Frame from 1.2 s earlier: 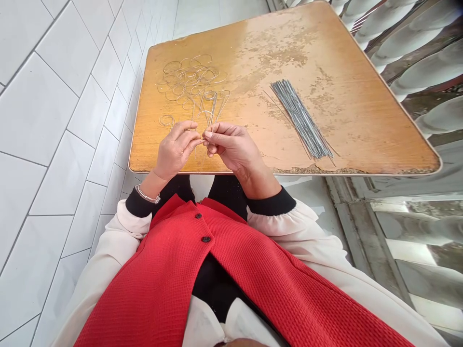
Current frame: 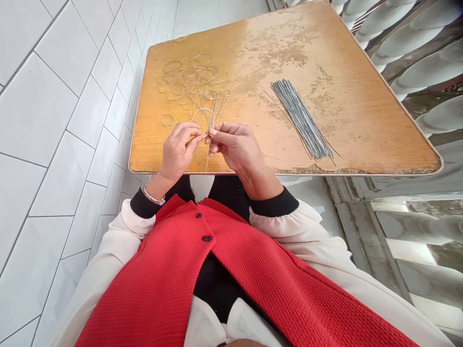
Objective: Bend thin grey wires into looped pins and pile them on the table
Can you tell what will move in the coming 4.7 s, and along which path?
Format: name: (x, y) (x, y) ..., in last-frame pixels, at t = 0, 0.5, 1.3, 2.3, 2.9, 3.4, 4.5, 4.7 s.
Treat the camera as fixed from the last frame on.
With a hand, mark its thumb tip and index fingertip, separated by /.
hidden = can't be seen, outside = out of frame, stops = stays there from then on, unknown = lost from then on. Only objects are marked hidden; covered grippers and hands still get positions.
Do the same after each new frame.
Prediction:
thin grey wire: (209, 141) (205, 140) (207, 146) (207, 151) (202, 144) (206, 145) (204, 151) (205, 151)
left hand: (203, 135)/(201, 137) (202, 137)/(200, 138) (198, 151)/(201, 122) (203, 156)/(198, 121) (191, 134)/(188, 140) (194, 137)/(192, 140) (198, 146)/(193, 149) (198, 145)/(192, 148)
right hand: (201, 129)/(209, 137) (198, 140)/(201, 145) (199, 142)/(199, 148) (198, 144)/(195, 144) (196, 143)/(196, 145) (198, 139)/(200, 145) (195, 142)/(200, 140) (195, 143)/(199, 140)

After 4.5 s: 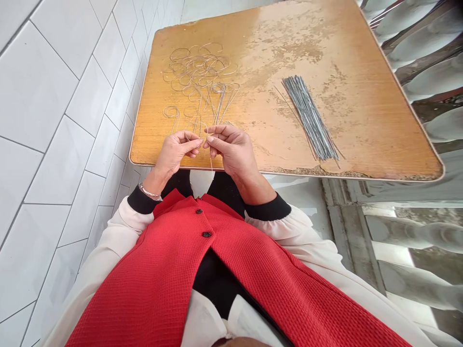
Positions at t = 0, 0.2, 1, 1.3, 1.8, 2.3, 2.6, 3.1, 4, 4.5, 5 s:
thin grey wire: (209, 146) (209, 145) (207, 141) (204, 139) (208, 139) (206, 142) (205, 141) (199, 139) (201, 128) stops
left hand: (203, 139)/(197, 143) (202, 138)/(196, 141) (191, 122)/(191, 131) (193, 112)/(190, 127) (197, 117)/(197, 123) (191, 114)/(194, 122) (185, 121)/(191, 121) (185, 122)/(187, 121) (170, 126)/(173, 120) (191, 141)/(192, 140) (189, 144)/(193, 143)
right hand: (201, 134)/(205, 134) (201, 135)/(204, 133) (199, 138)/(203, 131) (197, 137)/(200, 133) (199, 130)/(204, 137) (198, 131)/(202, 138) (198, 132)/(201, 127) (196, 137)/(199, 125) (228, 108)/(224, 108) (299, 124)/(304, 124) (302, 113)/(302, 111)

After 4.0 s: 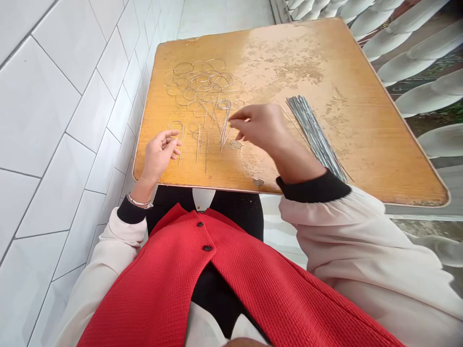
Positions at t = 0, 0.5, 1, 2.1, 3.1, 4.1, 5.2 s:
thin grey wire: hidden hidden hidden hidden (280, 153) (298, 142) (298, 142)
left hand: (175, 141)/(179, 135) (197, 158)/(198, 156) (195, 161)/(198, 159) (196, 162)/(200, 161) (206, 164)/(211, 164) stops
right hand: (234, 125)/(230, 125) (304, 143)/(308, 142) (307, 133)/(309, 131) (277, 148)/(283, 129) (283, 155)/(276, 157) (341, 123)/(332, 124) (314, 116)/(309, 114)

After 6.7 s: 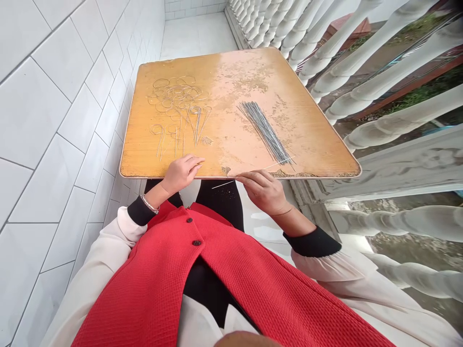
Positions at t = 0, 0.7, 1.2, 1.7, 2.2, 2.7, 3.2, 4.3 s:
thin grey wire: (233, 181) (190, 139) (188, 133) (187, 122) (190, 120) (188, 135) (191, 143) (185, 142)
left hand: (200, 165)/(204, 162) (176, 130)/(177, 132) (163, 119)/(158, 126) (163, 122)/(162, 127) (172, 114)/(173, 121) (173, 123)/(175, 126) (163, 133)/(167, 124) (187, 132)/(179, 140)
right hand: (243, 179)/(232, 181) (190, 143)/(191, 141) (190, 137)/(196, 141) (196, 123)/(199, 130) (194, 118)/(195, 123) (189, 124)/(191, 127) (188, 129)/(191, 133) (183, 134)/(185, 140)

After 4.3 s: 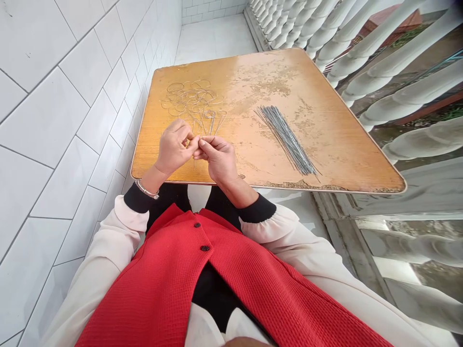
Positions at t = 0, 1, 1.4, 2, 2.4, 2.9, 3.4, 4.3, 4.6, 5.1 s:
left hand: (199, 136)/(191, 144) (200, 131)/(194, 141) (192, 129)/(189, 139) (191, 137)/(187, 147) (194, 138)/(186, 153) (196, 136)/(189, 152) (196, 136)/(187, 156) (189, 139)/(192, 147) (190, 141)/(193, 148) (193, 140)/(196, 148)
right hand: (195, 138)/(197, 144) (195, 148)/(198, 153) (194, 150)/(195, 151) (196, 146)/(194, 152) (192, 142)/(197, 152) (198, 140)/(202, 152) (196, 140)/(206, 154) (201, 139)/(203, 150) (200, 147)/(200, 153) (200, 151)/(201, 158)

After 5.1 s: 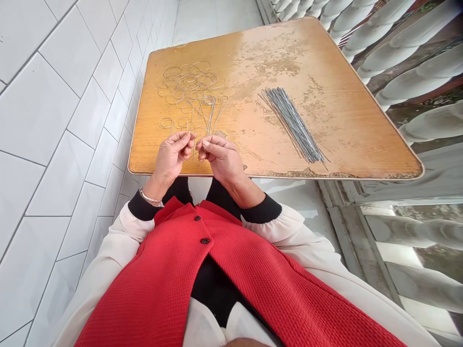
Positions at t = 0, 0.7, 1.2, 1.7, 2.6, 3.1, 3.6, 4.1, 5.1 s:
thin grey wire: (198, 142) (201, 142) (202, 147) (199, 146) (208, 149) (206, 150) (203, 149) stops
left hand: (191, 131)/(193, 139) (191, 126)/(193, 135) (189, 125)/(191, 135) (189, 126)/(191, 135) (197, 141)/(196, 134) (196, 144)/(196, 146) (197, 148)/(193, 132) (200, 150)/(193, 128) (197, 147)/(191, 132)
right hand: (198, 141)/(200, 149) (204, 139)/(202, 142) (203, 142)/(204, 130) (201, 145)/(200, 146) (204, 140)/(202, 143) (199, 142)/(198, 145) (200, 141)/(198, 147) (198, 146)/(195, 146) (198, 142)/(202, 151)

